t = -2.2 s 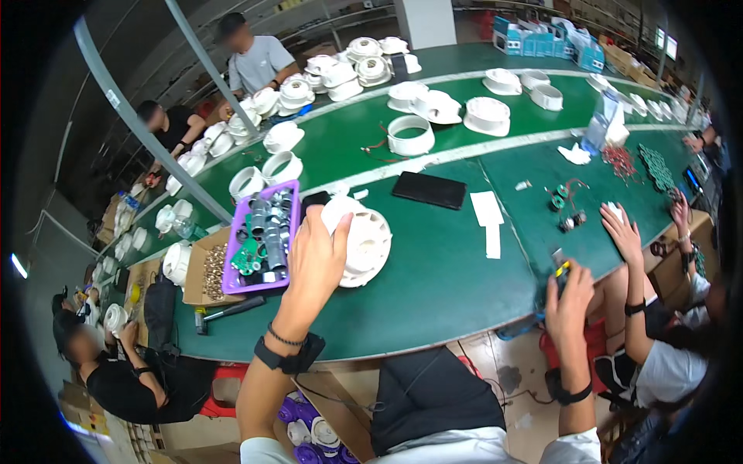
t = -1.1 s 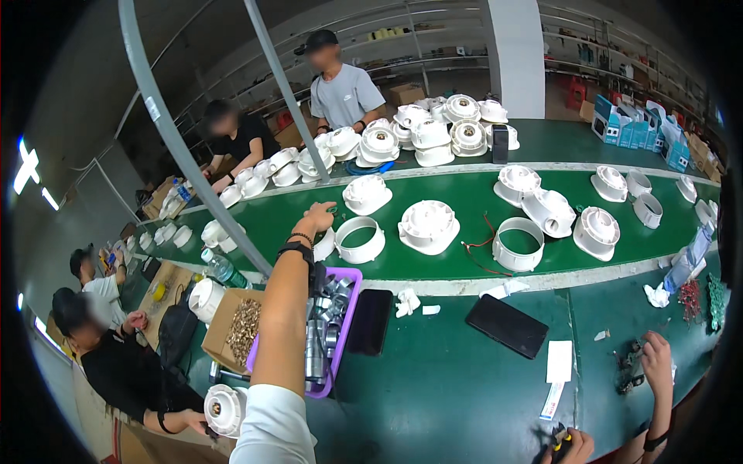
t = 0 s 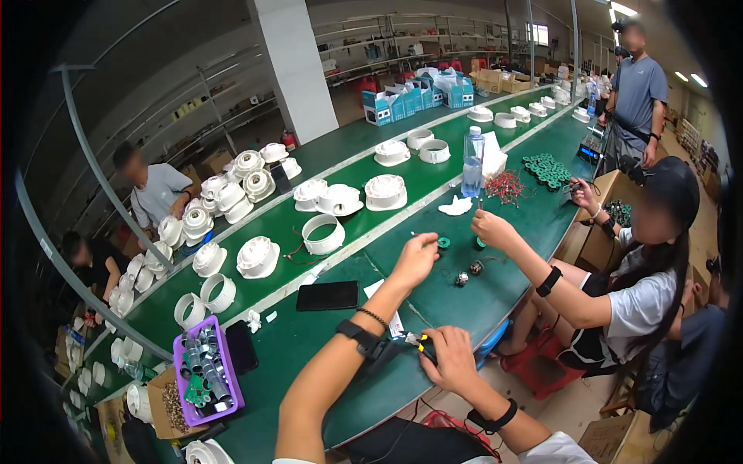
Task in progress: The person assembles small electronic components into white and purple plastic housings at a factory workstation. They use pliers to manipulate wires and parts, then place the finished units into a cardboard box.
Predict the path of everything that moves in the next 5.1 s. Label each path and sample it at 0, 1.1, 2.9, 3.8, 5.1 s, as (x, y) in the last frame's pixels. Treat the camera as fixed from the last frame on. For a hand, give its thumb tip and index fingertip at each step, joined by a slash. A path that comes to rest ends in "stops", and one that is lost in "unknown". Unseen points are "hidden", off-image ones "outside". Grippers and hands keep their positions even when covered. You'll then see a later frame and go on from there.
pliers with black and yellow handles: (423, 345) (436, 354) (330, 371) (340, 357) (324, 341)
white plastic housing: (207, 454) (213, 459) (284, 352) (299, 340) (307, 327)
small metal motor with wires: hidden (205, 458) (295, 363) (311, 351) (314, 339)
small motor with green circuit board: (442, 242) (432, 264) hidden hidden hidden
left hand: (436, 243)/(437, 238) outside (277, 335)/(256, 332) (312, 318)/(283, 309) (329, 304)/(294, 289)
right hand: (425, 359)/(427, 333) (433, 360)/(428, 338) (339, 385)/(332, 383) (345, 366)/(346, 370) (351, 358)/(349, 342)

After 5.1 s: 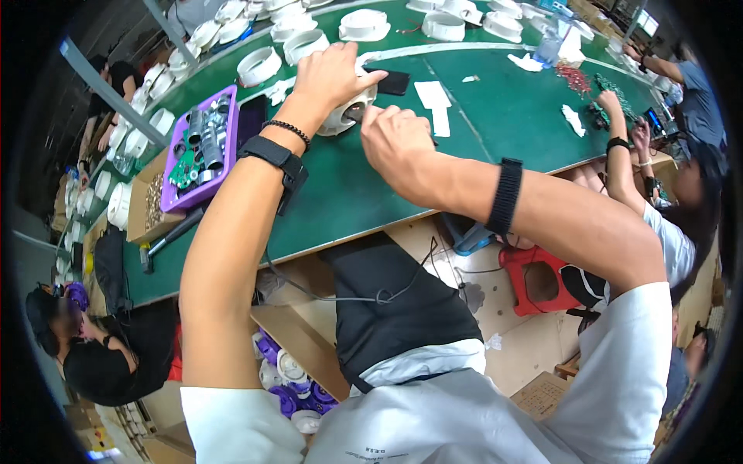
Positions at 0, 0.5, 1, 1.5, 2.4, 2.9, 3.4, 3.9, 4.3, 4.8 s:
pliers with black and yellow handles: (363, 115) (445, 160) (548, 142) (462, 170) (468, 165) (454, 154) (437, 159) (472, 141) (443, 157) (380, 221)
white plastic housing: (346, 102) (289, 112) (304, 109) (276, 68) (261, 67) stops
white plastic housing: hidden hidden hidden hidden hidden (288, 361) (291, 362) (298, 365) (208, 380) (289, 168)
small metal motor with wires: (352, 113) (420, 107) (533, 124) (528, 116) stops
small metal motor with wires: hidden hidden hidden hidden hidden hidden hidden hidden (229, 377) (306, 196)
left hand: (385, 77)/(349, 55) (324, 97)/(298, 74) (334, 96)/(305, 75) (269, 43)/(244, 51) (172, 95)/(170, 89) (252, 408)/(249, 407) (315, 360)/(303, 360) (298, 362)/(304, 365) (201, 403)/(203, 383) (267, 132)/(271, 157)
right hand: (387, 145)/(391, 124) (428, 179)/(430, 191) (555, 160)/(562, 146) (462, 181)/(467, 150) (472, 180)/(477, 147) (455, 153)/(449, 130) (446, 163)/(439, 141) (476, 143)/(470, 143) (454, 162)/(435, 161) (377, 250)/(371, 238)

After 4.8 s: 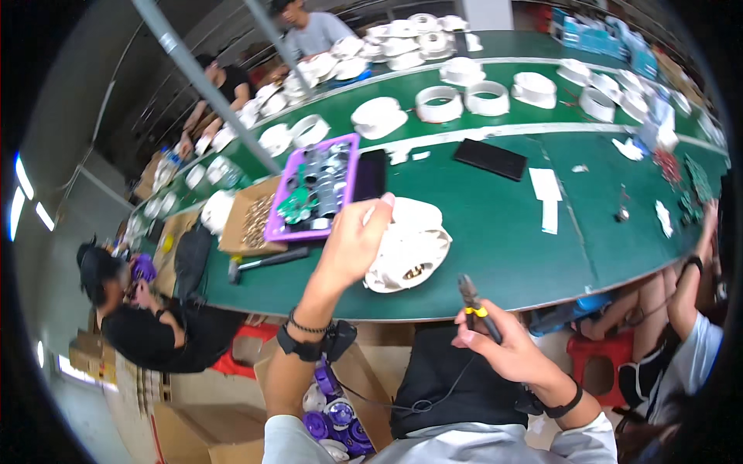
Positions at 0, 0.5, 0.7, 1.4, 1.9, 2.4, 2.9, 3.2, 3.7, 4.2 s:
pliers with black and yellow handles: (475, 310) (499, 305) (506, 293) (518, 295) (541, 302) (535, 308) (483, 267) (473, 257) (478, 247) (475, 242)
white plastic housing: (404, 245) (437, 221) (448, 233) (464, 250) (464, 250) (458, 244) (445, 210) (434, 204) stops
small metal motor with wires: (413, 271) hidden hidden hidden hidden hidden (452, 235) (438, 227) (443, 230) (443, 220)
left hand: (388, 203)/(386, 225) (391, 231)/(394, 219) (395, 246)/(397, 231) (391, 218)/(390, 221) (423, 285)/(423, 285) (472, 291)/(463, 271) (445, 169)/(426, 191) (428, 159)/(415, 189) (439, 161)/(419, 183) (440, 158)/(427, 175)
right hand: (466, 336)/(463, 323) (486, 329)/(484, 312) (490, 315)/(489, 300) (502, 318)/(502, 296) (521, 324)/(523, 300) (516, 334)/(516, 309) (487, 288)/(471, 287) (476, 276)/(461, 278) (483, 270)/(478, 264) (470, 279)/(483, 272)

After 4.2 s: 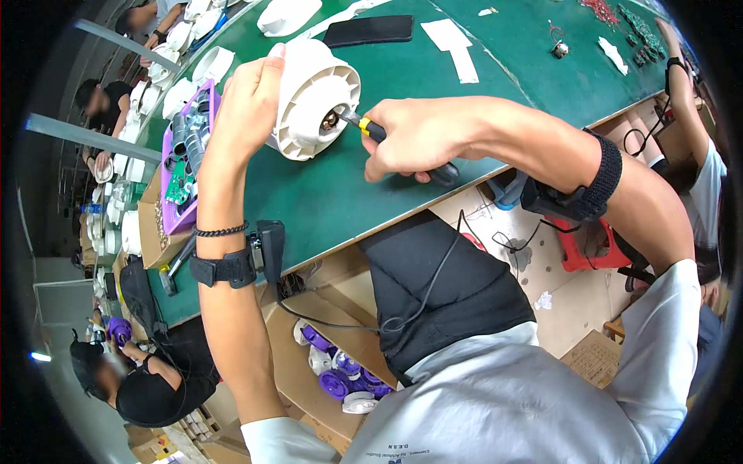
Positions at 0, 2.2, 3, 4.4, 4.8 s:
pliers with black and yellow handles: (366, 125) (411, 185) (589, 89) (522, 115) (515, 112)
white plastic housing: (313, 100) (326, 85) (304, 99) outside outside
purple plastic housing: hidden hidden hidden (151, 284) (206, 285)
small metal motor with wires: (331, 119) (379, 162) (562, 60) stops
small metal motor with wires: hidden hidden hidden (140, 287) (194, 285)
left hand: (281, 50)/(284, 79) (297, 38)/(299, 62) (263, 73)/(272, 95) (252, 168)/(232, 139) (195, 303)/(211, 293)
right hand: (380, 174)/(394, 159) (446, 197)/(443, 182) (591, 107)/(601, 87) (520, 123)/(514, 86) (506, 115)/(497, 96)

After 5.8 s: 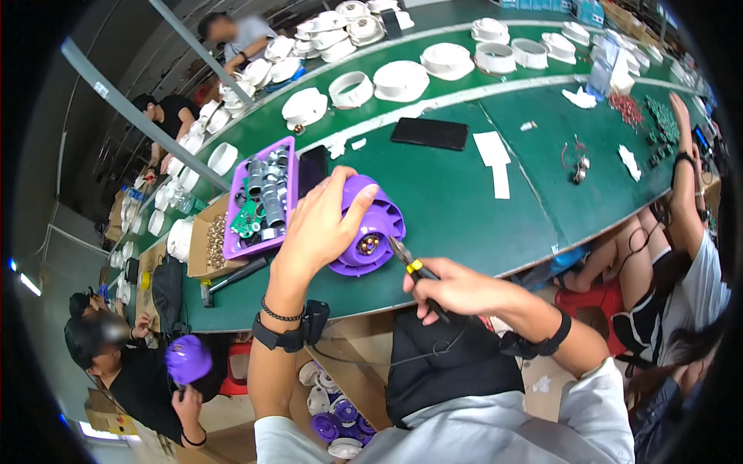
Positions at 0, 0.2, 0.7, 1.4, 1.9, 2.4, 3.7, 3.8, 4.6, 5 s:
pliers with black and yellow handles: (413, 267) (407, 269) (416, 265) (390, 227) (390, 230) (404, 232) (460, 271) (472, 270) (451, 235) (452, 239)
purple plastic housing: (362, 226) (367, 226) (375, 231) (370, 210) (375, 212) (385, 207) (405, 200) (407, 200) (419, 193) (417, 195)
small metal motor with wires: (368, 244) (370, 241) (381, 251) (380, 224) (377, 228) (386, 225) (414, 211) (415, 212) (425, 211) (423, 211)
left hand: (370, 192)/(349, 179) (374, 189)/(352, 177) (385, 198)/(354, 185) (388, 169)/(349, 160) (386, 178)/(357, 150) (408, 178)/(372, 150) (447, 167)/(412, 140) (440, 167)/(406, 139) (451, 164)/(414, 141) (446, 164)/(409, 141)
right hand: (416, 294)/(407, 293) (411, 286)/(403, 293) (420, 284)/(415, 293) (401, 247)/(410, 236) (396, 251)/(405, 244) (402, 249)/(409, 251) (453, 277)/(453, 282) (457, 281)/(453, 285) (453, 272)/(474, 246) (454, 273)/(470, 254)

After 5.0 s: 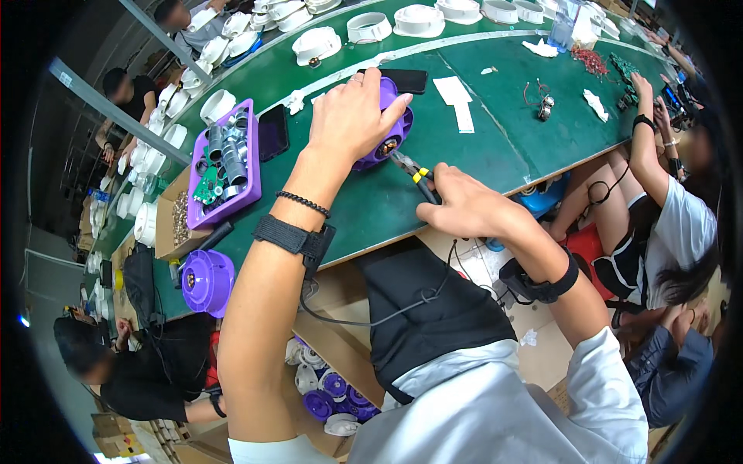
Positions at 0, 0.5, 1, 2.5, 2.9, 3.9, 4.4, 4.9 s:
pliers with black and yellow handles: (420, 175) (414, 170) (410, 164) (400, 145) (413, 219) (531, 164) (498, 175) (495, 172)
purple plastic housing: (380, 123) (379, 124) (380, 124) (378, 121) (329, 117) (322, 88) (319, 68) (319, 68)
small metal motor with wires: (388, 147) (387, 147) (386, 147) (387, 135) (377, 183) (539, 115) stops
left hand: (408, 99)/(369, 82) (405, 99)/(367, 80) (406, 98)/(370, 79) (400, 86)/(358, 74) (344, 85)/(309, 84) (309, 55)/(287, 70) (333, 39)/(317, 33) (384, 45)/(382, 42)
right hand: (426, 208)/(441, 192) (422, 191)/(417, 196) (413, 180)/(412, 191) (427, 159)/(428, 142) (404, 236)/(418, 249) (529, 185)/(539, 147) (498, 192)/(503, 156) (495, 191)/(499, 157)

